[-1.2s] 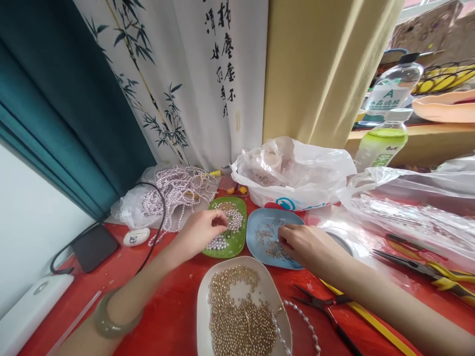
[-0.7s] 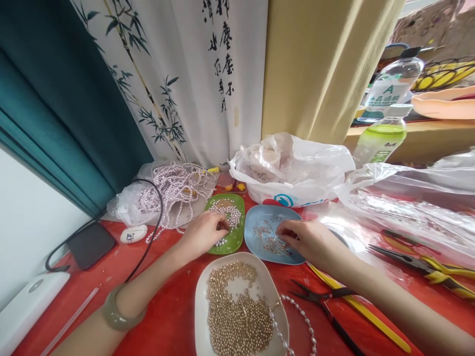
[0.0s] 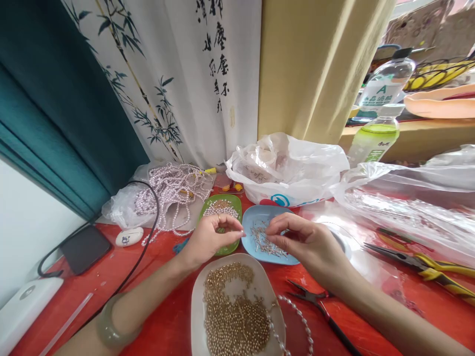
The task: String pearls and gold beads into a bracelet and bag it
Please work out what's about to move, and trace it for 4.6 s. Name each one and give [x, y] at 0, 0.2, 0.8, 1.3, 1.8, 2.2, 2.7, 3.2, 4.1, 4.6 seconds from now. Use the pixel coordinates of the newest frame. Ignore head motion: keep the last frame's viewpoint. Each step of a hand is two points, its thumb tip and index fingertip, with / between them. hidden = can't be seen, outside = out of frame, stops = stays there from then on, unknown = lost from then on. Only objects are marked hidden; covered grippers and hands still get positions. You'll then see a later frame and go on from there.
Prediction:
pearl and gold bead strand: [291, 324] [291, 324] [291, 324] [291, 324] [291, 324] [291, 324] [293, 330] [296, 340] [290, 312] [285, 305]
single pearl bead: [243, 233] [254, 245] [255, 249] [255, 251] hidden hidden hidden hidden hidden hidden
left hand: [243, 234]/[242, 232] [255, 247]/[251, 242] [256, 251]/[253, 247] [256, 251]/[253, 248] [260, 253]/[265, 256] [264, 286]/[273, 296] [264, 306]/[270, 308] [268, 305]/[266, 304] [266, 281]/[268, 281] [266, 257]/[264, 254]
right hand: [270, 235]/[271, 240] [269, 243]/[264, 249] [266, 251]/[259, 256] [258, 258]/[258, 261] [263, 257]/[251, 251] [268, 249]/[267, 255] [266, 271]/[273, 271] [295, 319]/[292, 310] [300, 318]/[292, 309] [279, 316]/[283, 310]

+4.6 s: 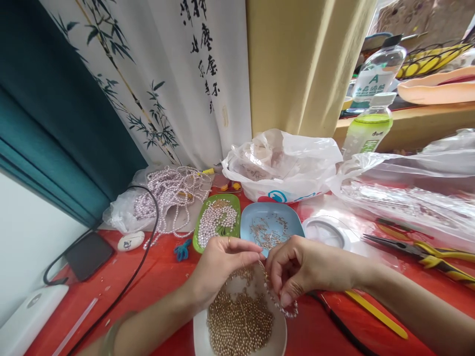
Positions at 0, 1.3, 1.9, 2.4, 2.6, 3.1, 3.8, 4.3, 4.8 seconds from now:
pearl and gold bead strand: [281, 299] [256, 272] [244, 280] stops
single pearl bead: hidden [260, 255] [261, 267] [260, 265] [260, 266] [261, 265] [260, 266] [261, 265] [260, 260]
left hand: [263, 254]/[261, 250] [255, 248]/[255, 247] [255, 249]/[245, 251] [254, 248]/[245, 250] [254, 249]/[245, 251] [254, 246]/[245, 250] [254, 249]/[245, 250] stops
right hand: [277, 310]/[281, 304] [261, 258]/[263, 261] [256, 272]/[258, 273] [255, 268]/[257, 272] [256, 267]/[258, 272] [257, 268]/[258, 270] [255, 267]/[257, 272] [255, 271]/[261, 274] [256, 262]/[260, 269]

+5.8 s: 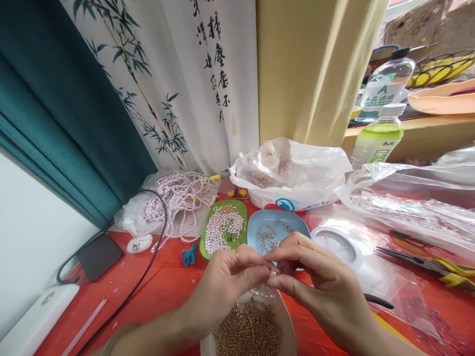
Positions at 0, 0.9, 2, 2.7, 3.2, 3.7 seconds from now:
pearl and gold bead strand: [261, 291] [241, 308] [244, 283] stops
black-handled pliers: [328, 308] [328, 308] [306, 283] [305, 284] [302, 275] [303, 288]
single pearl bead: [272, 272] [264, 267] hidden hidden hidden hidden
left hand: [273, 268]/[279, 279] [268, 271]/[271, 265] [262, 256]/[266, 253] [263, 256]/[266, 259] [262, 253]/[266, 258] [262, 254]/[266, 250]
right hand: [267, 273]/[265, 265] [273, 242]/[275, 255] [304, 294]/[286, 281] [305, 294]/[283, 271] [310, 291]/[290, 264] [308, 283]/[295, 311]

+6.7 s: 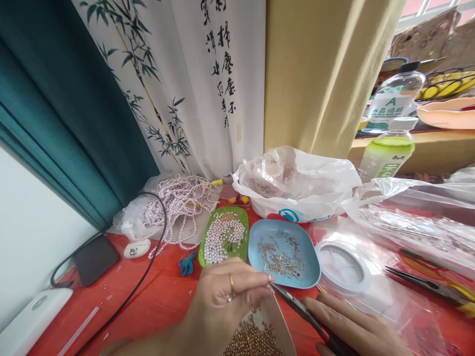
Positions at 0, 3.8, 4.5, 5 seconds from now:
left hand: [268, 289]/[278, 280] [272, 294]/[272, 292] [274, 296]/[271, 302] [266, 292]/[274, 288]

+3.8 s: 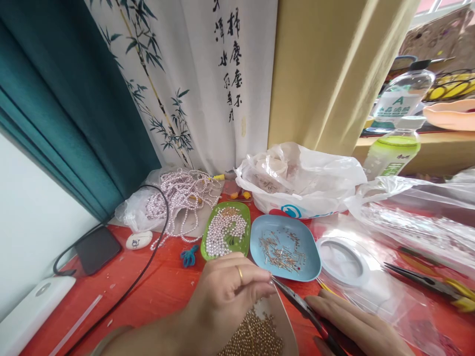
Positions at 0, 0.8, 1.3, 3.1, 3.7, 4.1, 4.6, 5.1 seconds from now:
black-handled pliers: hidden hidden [315, 300] [323, 341] stops
left hand: [278, 285]/[277, 283] [281, 287]/[276, 293] [272, 283]/[279, 280] [286, 312]/[301, 322] [287, 308]/[299, 320] [285, 307]/[297, 319] [283, 303]/[286, 271] [243, 258]/[276, 259]

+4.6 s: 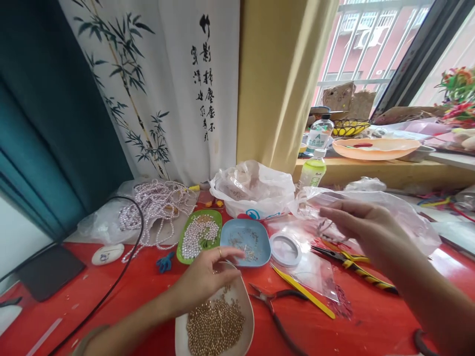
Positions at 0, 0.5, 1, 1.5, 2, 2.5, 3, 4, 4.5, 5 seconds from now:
pearl and gold bead strand: [226, 282] [224, 285] [221, 289] [227, 303] [230, 308] [233, 297] [236, 297] [240, 274] [240, 277] [241, 270]
finished pearl bracelet: [321, 223] hidden hidden hidden [252, 248] [249, 255] [254, 255] [244, 270] [233, 274] [237, 269]
left hand: [241, 274]/[245, 255] [214, 243]/[236, 244] [236, 269]/[241, 276] [243, 284]/[244, 292] [244, 293]/[250, 298] [243, 272]/[254, 280] [247, 280]/[253, 286] [239, 280]/[243, 273] [232, 257]/[239, 245] [226, 245]/[233, 242]
right hand: [315, 209]/[320, 221] [242, 227]/[255, 243] [248, 214]/[252, 232] [247, 225]/[249, 245] [242, 234]/[237, 245] [241, 239]/[235, 247] [247, 231]/[240, 237] [242, 248]/[234, 251] [250, 241]/[251, 255] [248, 229]/[246, 227]

